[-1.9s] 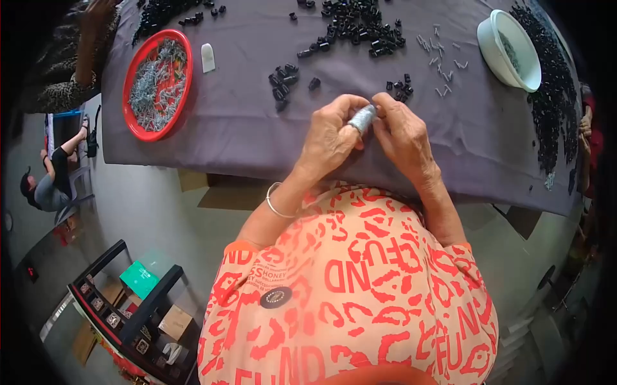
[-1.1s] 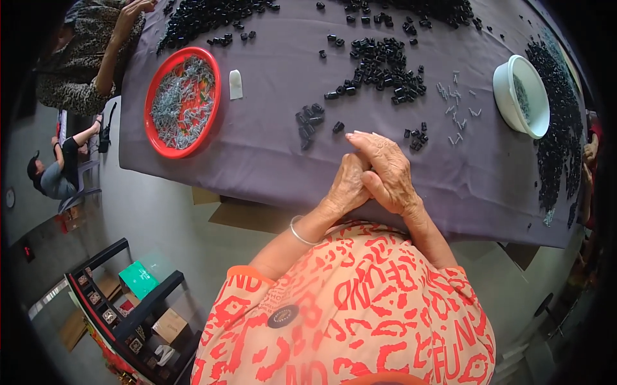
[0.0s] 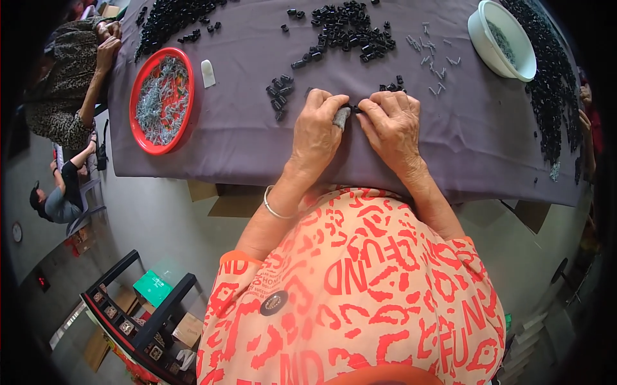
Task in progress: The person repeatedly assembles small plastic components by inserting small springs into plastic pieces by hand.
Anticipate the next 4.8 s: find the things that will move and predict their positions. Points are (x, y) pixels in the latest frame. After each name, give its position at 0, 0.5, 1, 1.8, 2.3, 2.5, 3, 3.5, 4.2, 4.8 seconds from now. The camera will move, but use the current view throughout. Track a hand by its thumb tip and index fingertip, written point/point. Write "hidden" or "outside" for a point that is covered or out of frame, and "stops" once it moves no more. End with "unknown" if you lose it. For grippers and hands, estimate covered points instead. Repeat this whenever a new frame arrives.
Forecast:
black plastic sleeve: (348, 108) (354, 110) (360, 112) (365, 126) (362, 117) (357, 119) (355, 117) (353, 115) hidden hidden
small black plastic cap: (357, 110) (361, 111) (366, 112) (370, 123) (366, 120) (364, 119) hidden hidden hidden hidden
left hand: (341, 114)/(344, 98) (344, 111)/(346, 105) (353, 121)/(354, 109) (355, 135)/(356, 122) (353, 123)/(356, 113) (348, 123)/(352, 110) (347, 122)/(349, 112) (345, 122)/(347, 113) (355, 116)/(352, 116) (354, 112)/(351, 114)
right hand: (363, 115)/(364, 104) (366, 114)/(364, 104) (374, 119)/(366, 107) (375, 132)/(372, 119) (373, 119)/(368, 112) (371, 121)/(366, 112) (369, 118)/(362, 110) (362, 116)/(361, 108) (364, 120)/(361, 112) (361, 120)/(359, 110)

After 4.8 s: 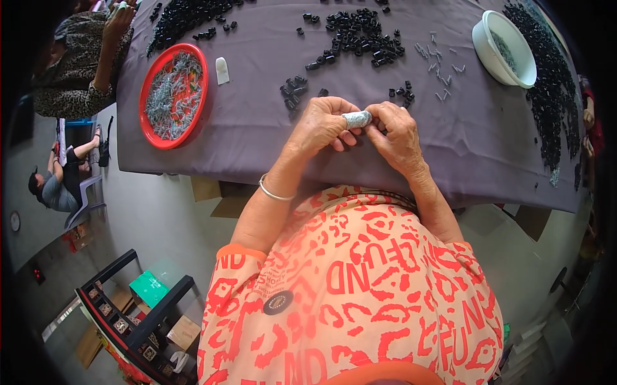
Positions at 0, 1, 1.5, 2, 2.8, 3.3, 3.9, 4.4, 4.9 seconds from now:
black plastic sleeve: hidden hidden hidden hidden (353, 107) (352, 114) (351, 122) (359, 134) (362, 141)
small black plastic cap: hidden hidden hidden hidden (360, 115) (362, 119) (365, 124) (363, 133) (366, 140)
left hand: (364, 116)/(361, 117) (363, 131)/(363, 129) (361, 140)/(358, 113) (363, 124)/(364, 126) (344, 103)/(351, 105) (329, 116)/(334, 110) (336, 126)/(345, 116) (345, 135)/(353, 125) (350, 142)/(357, 133)
right hand: (370, 124)/(369, 113) (336, 135)/(331, 103) (324, 137)/(320, 106) (341, 117)/(332, 86) (369, 120)/(370, 105) (363, 115)/(362, 106) (370, 128)/(370, 120) (371, 136)/(370, 129) (371, 146)/(370, 135)

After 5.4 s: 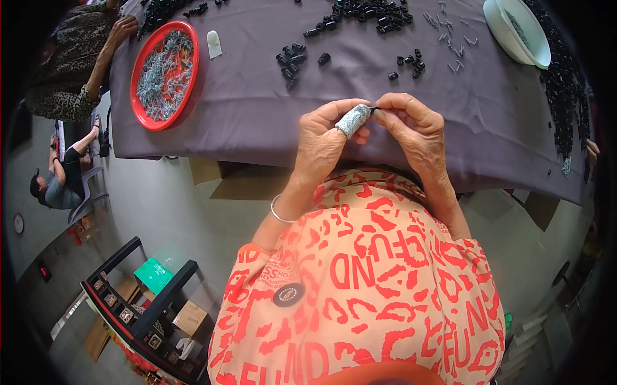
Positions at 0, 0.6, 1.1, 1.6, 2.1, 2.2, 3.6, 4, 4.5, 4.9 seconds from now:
left hand: (361, 113)/(367, 103) (365, 116)/(369, 105) (362, 117)/(364, 103) (362, 120)/(363, 108) (362, 110)/(362, 104) (361, 113)/(362, 107) (375, 119)/(375, 116) (379, 120)/(381, 114) (375, 120)/(370, 107) (379, 126)/(372, 105)
right hand: (379, 115)/(377, 104) (385, 114)/(383, 105) (377, 117)/(373, 106) (379, 120)/(374, 106) (375, 119)/(372, 106) (376, 119)/(373, 106) (386, 123)/(387, 115) (391, 127)/(391, 104) (345, 133)/(335, 98) (345, 124)/(336, 89)

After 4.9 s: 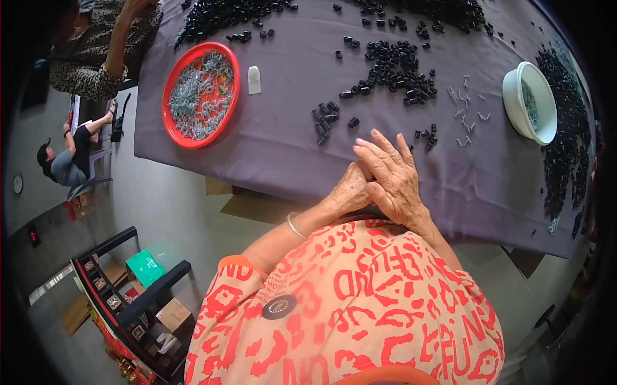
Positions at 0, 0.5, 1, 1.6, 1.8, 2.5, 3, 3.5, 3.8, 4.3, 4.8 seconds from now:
small black plastic cap: hidden hidden hidden hidden hidden (393, 181) (421, 172) (419, 171) (420, 172) (419, 173) (405, 177)
small metal spring: hidden hidden hidden hidden hidden (389, 184) (414, 171) (412, 170) (413, 172) (413, 172) (399, 176)
left hand: (388, 182)/(384, 162) (390, 178)/(397, 174) (360, 171)/(365, 160) (373, 213)/(378, 207) (375, 216)/(375, 207) (388, 189)/(386, 173) (375, 166)/(375, 154) (391, 171)/(391, 159) (391, 169)/(395, 150) (386, 177)/(396, 162) (385, 178)/(390, 160)
right hand: (361, 184)/(358, 149) (393, 176)/(383, 145) (402, 193)/(403, 178) (401, 177)/(401, 164) (408, 174)/(408, 162) (397, 186)/(394, 180) (425, 176)/(423, 166) (423, 175)/(422, 167) (424, 175)/(422, 167) (423, 176)/(422, 167) (411, 182)/(411, 173)

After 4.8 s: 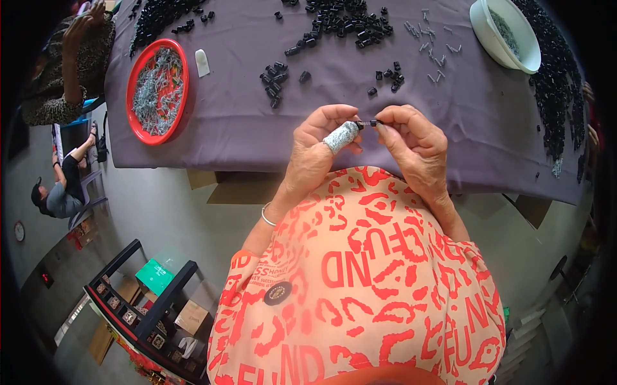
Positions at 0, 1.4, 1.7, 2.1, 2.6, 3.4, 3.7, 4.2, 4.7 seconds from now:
black plastic sleeve: (359, 125) (353, 131) (352, 134) (350, 139) (346, 127) hidden hidden hidden hidden
small black plastic cap: (373, 123) (360, 131) (358, 134) (354, 137) hidden hidden hidden hidden hidden
left hand: (350, 129)/(354, 109) (344, 140)/(342, 117) (343, 142)/(342, 120) (343, 148)/(342, 127) (336, 137)/(336, 125) (341, 133)/(343, 119) (339, 132)/(342, 126) (341, 141)/(339, 131) (346, 132)/(342, 122)
right hand: (382, 128)/(379, 117) (370, 136)/(364, 126) (369, 138)/(363, 129) (362, 142)/(356, 135) (354, 133)/(353, 127) (357, 133)/(356, 125) (358, 134)/(356, 124) (318, 150)/(309, 117) (322, 144)/(309, 112)

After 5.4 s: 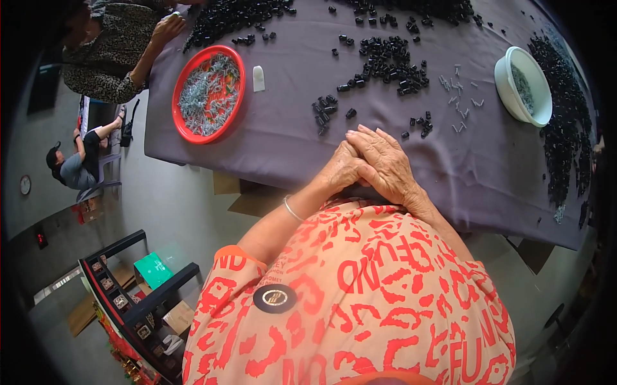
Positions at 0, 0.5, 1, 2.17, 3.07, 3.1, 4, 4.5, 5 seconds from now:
bunch of black plastic pieces: (324, 112) (324, 112) (324, 112) (324, 112) (285, 143) (283, 145) hidden hidden hidden
black plastic sleeve: hidden hidden hidden hidden hidden hidden (327, 97) (359, 89) (397, 131)
left hand: (378, 161)/(381, 155) (371, 154)/(370, 138) (385, 160)/(385, 156) (308, 113)/(307, 94) (282, 148)/(283, 130) (281, 149)/(281, 132) (253, 184)/(246, 176) (257, 195)/(251, 187) (307, 166)/(309, 154)
right hand: (355, 165)/(353, 135) (344, 160)/(337, 133) (374, 147)/(361, 121) (363, 115)/(360, 96) (306, 141)/(297, 128) (304, 142)/(295, 129) (269, 162)/(256, 155) (375, 111)/(369, 93) (408, 145)/(405, 133)

